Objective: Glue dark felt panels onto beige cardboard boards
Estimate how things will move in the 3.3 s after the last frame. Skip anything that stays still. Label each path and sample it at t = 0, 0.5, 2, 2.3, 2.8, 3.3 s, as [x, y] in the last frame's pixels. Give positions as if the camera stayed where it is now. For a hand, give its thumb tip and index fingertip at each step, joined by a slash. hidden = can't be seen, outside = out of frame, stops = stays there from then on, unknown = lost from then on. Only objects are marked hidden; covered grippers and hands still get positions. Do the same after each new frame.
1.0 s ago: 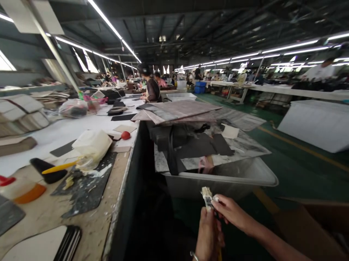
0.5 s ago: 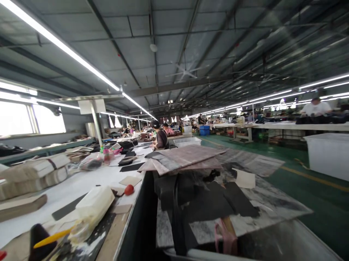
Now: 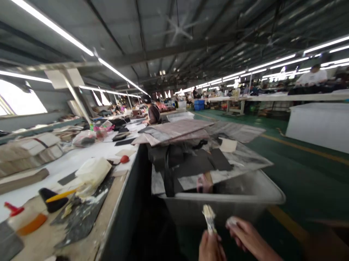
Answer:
yellow-handled glue brush: [212, 231] [217, 239] [213, 242] [214, 242] [220, 249] [220, 255]
small white wad of dried glue: [216, 221] [223, 220] [218, 223] [219, 222] [226, 231] [243, 227]
left hand: [209, 218]/[217, 227] [213, 226]/[223, 243] [214, 237]/[225, 250] [217, 237]/[228, 258] [225, 250]/outside [216, 239]/outside

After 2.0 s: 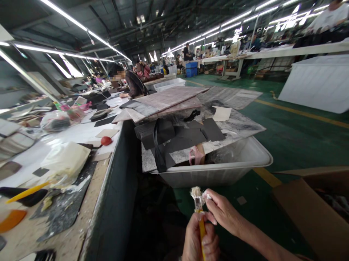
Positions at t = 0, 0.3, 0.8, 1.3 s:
yellow-handled glue brush: [200, 217] [201, 215] [207, 217] [207, 223]
small white wad of dried glue: [207, 196] [207, 196] [214, 199] [230, 191]
left hand: [202, 212]/[212, 222] [204, 212]/[214, 226] [212, 219]/[220, 235] [204, 211]/[212, 228]
right hand: [206, 198]/[208, 206] [202, 200]/[207, 208] [215, 204]/[218, 206] [231, 194]/[231, 196]

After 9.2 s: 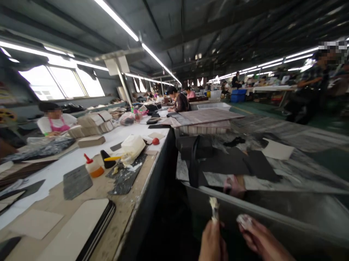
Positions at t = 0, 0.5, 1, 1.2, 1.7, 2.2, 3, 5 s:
yellow-handled glue brush: [215, 221] [214, 235] [212, 236] [215, 235] [222, 245] [225, 251] [222, 240] hidden
small white wad of dried glue: [244, 221] [229, 214] [221, 213] [220, 212] [227, 221] [251, 216] [231, 216] [217, 223]
left hand: [213, 216]/[225, 228] [210, 219]/[220, 234] [209, 225]/[210, 244] [215, 225]/[216, 249] [219, 228]/[227, 259] [222, 234]/outside [220, 228]/[228, 253] unknown
right hand: [243, 225]/[240, 227] [225, 214]/[227, 222] [217, 215]/[217, 220] [218, 215]/[220, 222] [230, 225]/[229, 230] [248, 222]/[250, 224] [226, 214]/[225, 226] [218, 228]/[216, 232]

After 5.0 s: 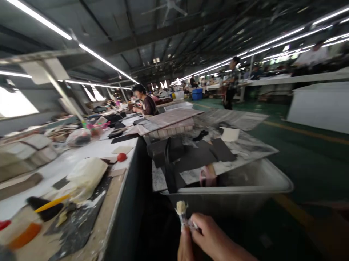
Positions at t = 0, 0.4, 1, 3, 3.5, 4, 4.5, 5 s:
yellow-handled glue brush: hidden hidden [203, 236] [259, 195] [247, 193] [243, 196] [242, 209] [241, 207]
small white wad of dried glue: [194, 225] [203, 226] [211, 225] [291, 195] [263, 202] [253, 199] [256, 204] [256, 205]
right hand: [195, 230]/[194, 235] [203, 232]/[206, 236] [208, 229]/[212, 233] [290, 199]/[288, 201] [260, 198]/[254, 200] [249, 197]/[246, 199] [250, 204]/[252, 206] [253, 204]/[251, 205]

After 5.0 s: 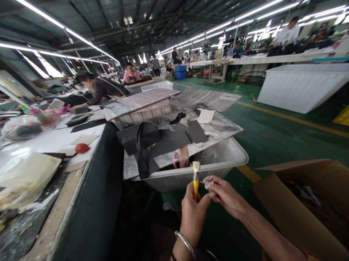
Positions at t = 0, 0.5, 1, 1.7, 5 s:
yellow-handled glue brush: [196, 188] [195, 195] [195, 196] [186, 197] [182, 212]
small white wad of dried glue: [208, 184] [205, 195] [204, 197] [198, 200] hidden
left hand: [210, 193]/[202, 185] [205, 196]/[202, 200] [207, 198]/[203, 200] [197, 194]/[193, 203] [190, 204]/[190, 212]
right hand: [205, 185]/[205, 184] [202, 196]/[203, 197] [198, 200]/[200, 199] [201, 197]/[198, 187] [218, 209]/[221, 216]

